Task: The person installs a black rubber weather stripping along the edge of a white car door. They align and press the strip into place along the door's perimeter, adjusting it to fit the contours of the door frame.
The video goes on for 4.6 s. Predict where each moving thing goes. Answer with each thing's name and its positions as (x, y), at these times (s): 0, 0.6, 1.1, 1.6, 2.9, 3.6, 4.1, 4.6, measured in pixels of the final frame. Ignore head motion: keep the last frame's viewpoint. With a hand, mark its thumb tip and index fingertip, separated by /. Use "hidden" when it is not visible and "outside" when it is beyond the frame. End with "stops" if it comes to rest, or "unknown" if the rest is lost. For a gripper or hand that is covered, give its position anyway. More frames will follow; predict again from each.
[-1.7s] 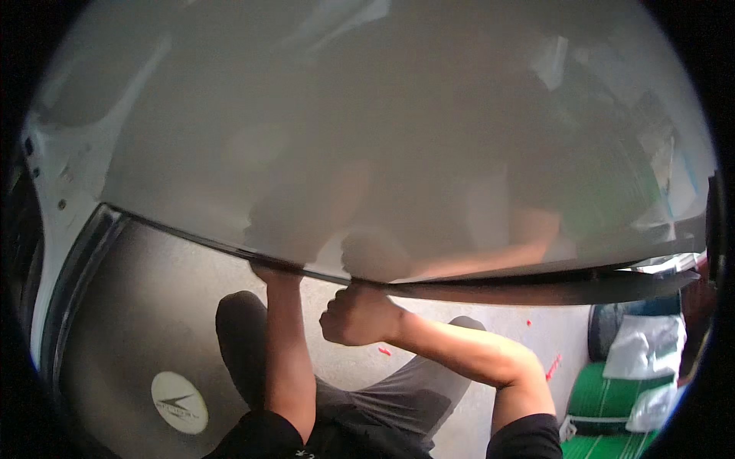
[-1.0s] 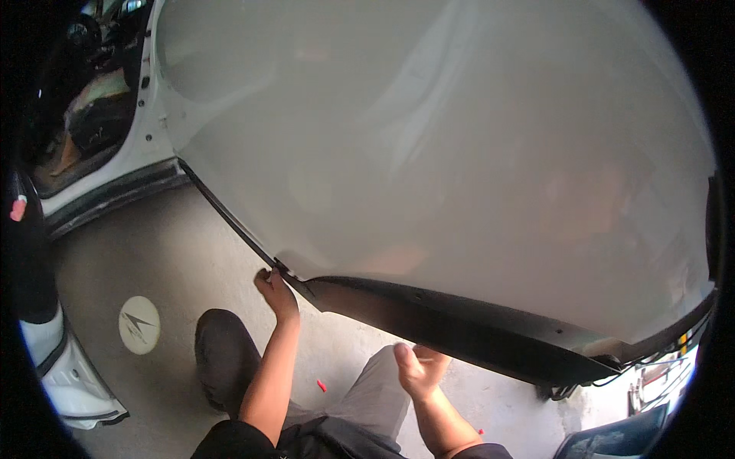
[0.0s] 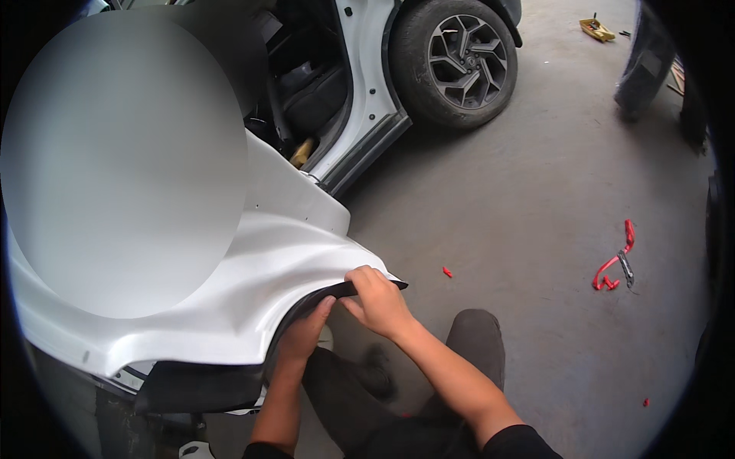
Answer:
black door trim strip: (301, 310) (318, 296) (325, 310) (331, 336) (316, 316) (326, 320) (334, 318) (343, 311)
white car door: (195, 247) (212, 224) (201, 217) (226, 202) (211, 289) (211, 271) (215, 252) (186, 274)
left hand: (336, 305)/(316, 286) (334, 300)/(318, 282) (297, 347)/(260, 325) (300, 411)/(259, 378) (296, 387)/(258, 353) (318, 359)/(284, 339) (316, 340)/(282, 328) (316, 321)/(300, 304)
right hand: (347, 300)/(352, 281) (404, 240)/(392, 241) (397, 287)/(391, 285) (398, 295)/(398, 290) (350, 316)/(330, 307) (376, 323)/(349, 307) (373, 301)/(368, 287) (394, 299)/(395, 286)

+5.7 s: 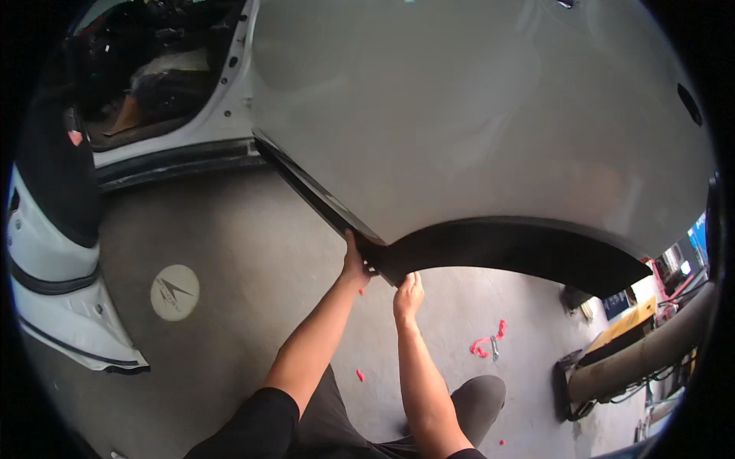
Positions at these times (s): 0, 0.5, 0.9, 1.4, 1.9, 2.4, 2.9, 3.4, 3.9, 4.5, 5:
black door trim strip: (425, 249) (428, 250) (438, 247) (444, 249) (476, 283) (355, 286) (419, 269) (403, 270) (381, 265) (362, 254) (339, 228)
white car door: (459, 115) (465, 126) (465, 126) (465, 126) (513, 131) (446, 45) (391, 60) (360, 71) (367, 66) (374, 30) (415, 36)
left hand: (348, 230)/(360, 242) (342, 232)/(362, 237) (355, 234)/(347, 236) (532, 271)/(537, 226) (505, 266)/(502, 229) (471, 277)/(457, 238) (397, 297)/(387, 264) (370, 310)/(361, 276) (454, 270)/(446, 239) (441, 268)/(438, 228) (462, 252)/(448, 212)
right hand: (411, 273)/(403, 271) (416, 273)/(420, 259) (420, 271)/(424, 261) (418, 272)/(421, 267) (396, 272)/(401, 264) (396, 286)/(397, 270) (418, 292)/(420, 267) (409, 287)/(413, 268) (370, 285)/(381, 284) (377, 270)/(358, 263) (379, 272)/(361, 263)

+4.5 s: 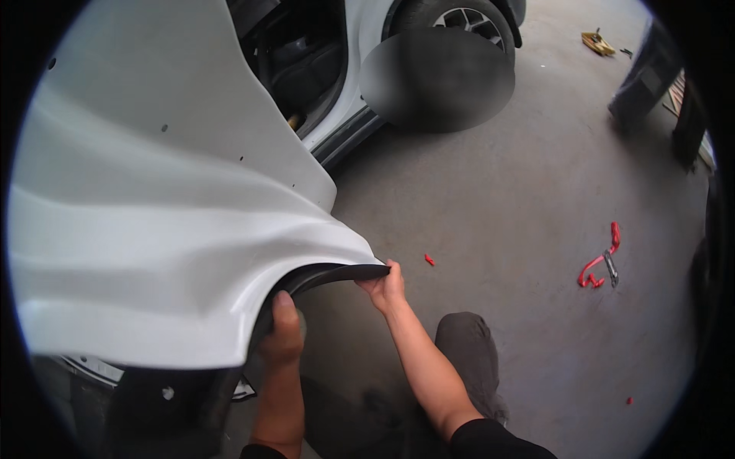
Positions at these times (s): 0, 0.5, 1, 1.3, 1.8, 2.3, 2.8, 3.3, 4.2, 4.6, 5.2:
black door trim strip: (293, 282) (241, 285) (312, 281) (248, 417) (249, 352) (266, 332) (262, 325) (309, 284) (299, 304) (325, 287) (329, 292)
white car door: (155, 172) (174, 134) (150, 185) (146, 190) (145, 130) (197, 88) (193, 79) (136, 183) (150, 232) (171, 255) (197, 231)
left hand: (281, 297)/(250, 269) (277, 280)/(239, 256) (288, 315)/(263, 292) (298, 320)/(286, 307) (304, 309)/(279, 280) (287, 313)/(254, 288) (290, 314)/(250, 284) (273, 322)/(263, 305) (329, 334)/(294, 294) (321, 303)/(304, 286) (327, 296)/(310, 282)
right hand: (388, 258)/(367, 260) (392, 258)/(371, 259) (349, 289)/(334, 273) (338, 296)/(324, 284) (340, 288)/(327, 278) (337, 283)/(330, 279) (355, 279)/(348, 269) (375, 257)/(372, 241) (357, 283)/(363, 274) stops

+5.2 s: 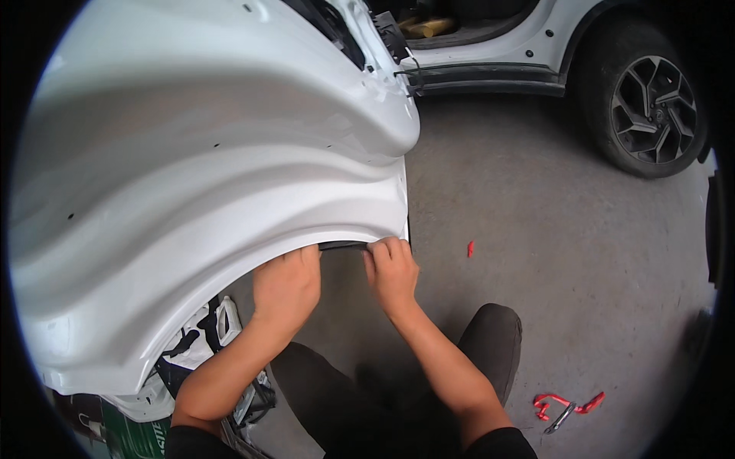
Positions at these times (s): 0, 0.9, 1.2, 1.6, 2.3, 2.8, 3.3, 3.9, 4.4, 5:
black door trim strip: (327, 246) (318, 246) (327, 251) (336, 243) (332, 243) (341, 243) (343, 244) (263, 243) (283, 236) (258, 239)
white car door: (201, 155) (231, 145) stops
left hand: (315, 256)/(308, 235) (309, 256)/(307, 236) (311, 256)/(317, 232) (316, 258)/(321, 234) (312, 259)/(322, 237) (317, 253)/(327, 234) (323, 257)/(335, 233) (330, 256)/(338, 238) (360, 249)/(365, 242) (362, 251)/(363, 244)
right hand: (368, 251)/(378, 251) (345, 267)/(332, 238) (339, 256)/(346, 251) (352, 252)/(351, 241) (348, 259)/(348, 248) (384, 255)/(391, 249) stops

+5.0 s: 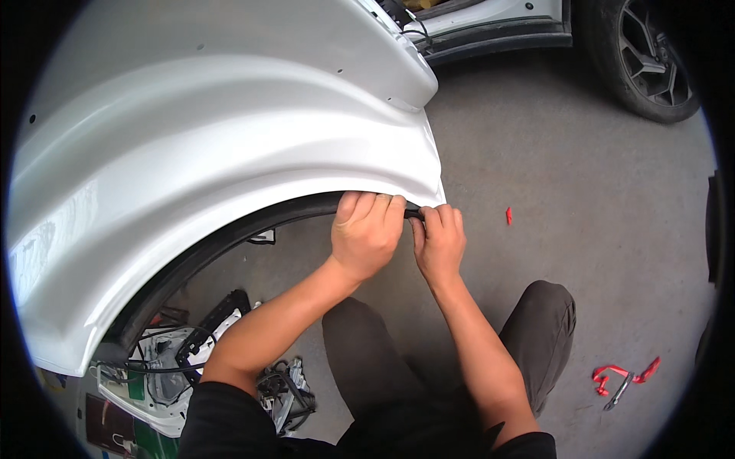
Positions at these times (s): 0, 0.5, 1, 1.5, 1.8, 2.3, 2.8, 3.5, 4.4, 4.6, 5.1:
black door trim strip: (276, 215) (298, 207) (292, 207) (293, 214) (282, 222) (295, 221) (293, 223) (310, 196) (313, 199) stops
left hand: (397, 211)/(397, 203) (389, 215)/(397, 201) (393, 211)/(399, 198) (404, 227)/(401, 203) (420, 289)/(413, 253) (441, 209)/(438, 214) (439, 214)/(433, 215) (439, 214)/(435, 214) (438, 216)/(439, 206) (438, 214)/(436, 216) (445, 213)/(439, 211)
right hand: (417, 221)/(424, 214) (415, 218)/(426, 212) (422, 213)/(430, 217) (424, 218)/(429, 212) (428, 216)/(435, 210) (429, 216)/(436, 211) (429, 212)/(434, 208) (436, 215)/(439, 204) (464, 221)/(462, 214) (440, 218)/(448, 206) (446, 218)/(448, 210)

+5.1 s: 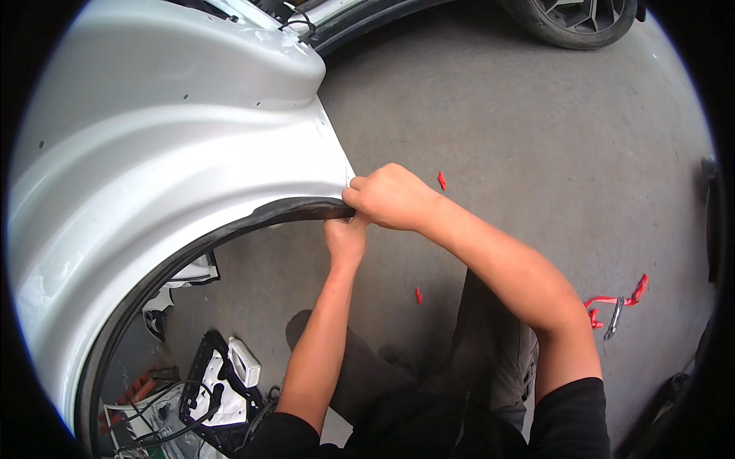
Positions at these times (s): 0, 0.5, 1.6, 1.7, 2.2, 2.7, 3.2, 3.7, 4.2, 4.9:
black door trim strip: (230, 231) (230, 226) (237, 226) (236, 226) (234, 229) (227, 235) (206, 266) (199, 285) (203, 269) (194, 268)
white car door: (167, 115) (167, 115) (167, 115) (167, 115) (167, 115) (167, 115) (88, 171) (69, 242) (87, 252) (89, 248)
left hand: (367, 203)/(361, 202) (346, 200)/(330, 181) (311, 207)/(282, 182) (311, 208)/(280, 181) (309, 206)/(286, 186) (311, 204)/(290, 185) (214, 302)/(168, 254) (191, 311)/(166, 285) (198, 307)/(168, 276) (196, 292)/(169, 263)
right hand: (366, 209)/(366, 201) (360, 201)/(361, 194) (376, 201)/(374, 195) (375, 200)/(374, 194) (376, 205)/(381, 198) (375, 202)/(383, 200) (322, 220)/(312, 195) (283, 230)/(272, 222) (279, 217)/(270, 211) (269, 219)/(267, 208)

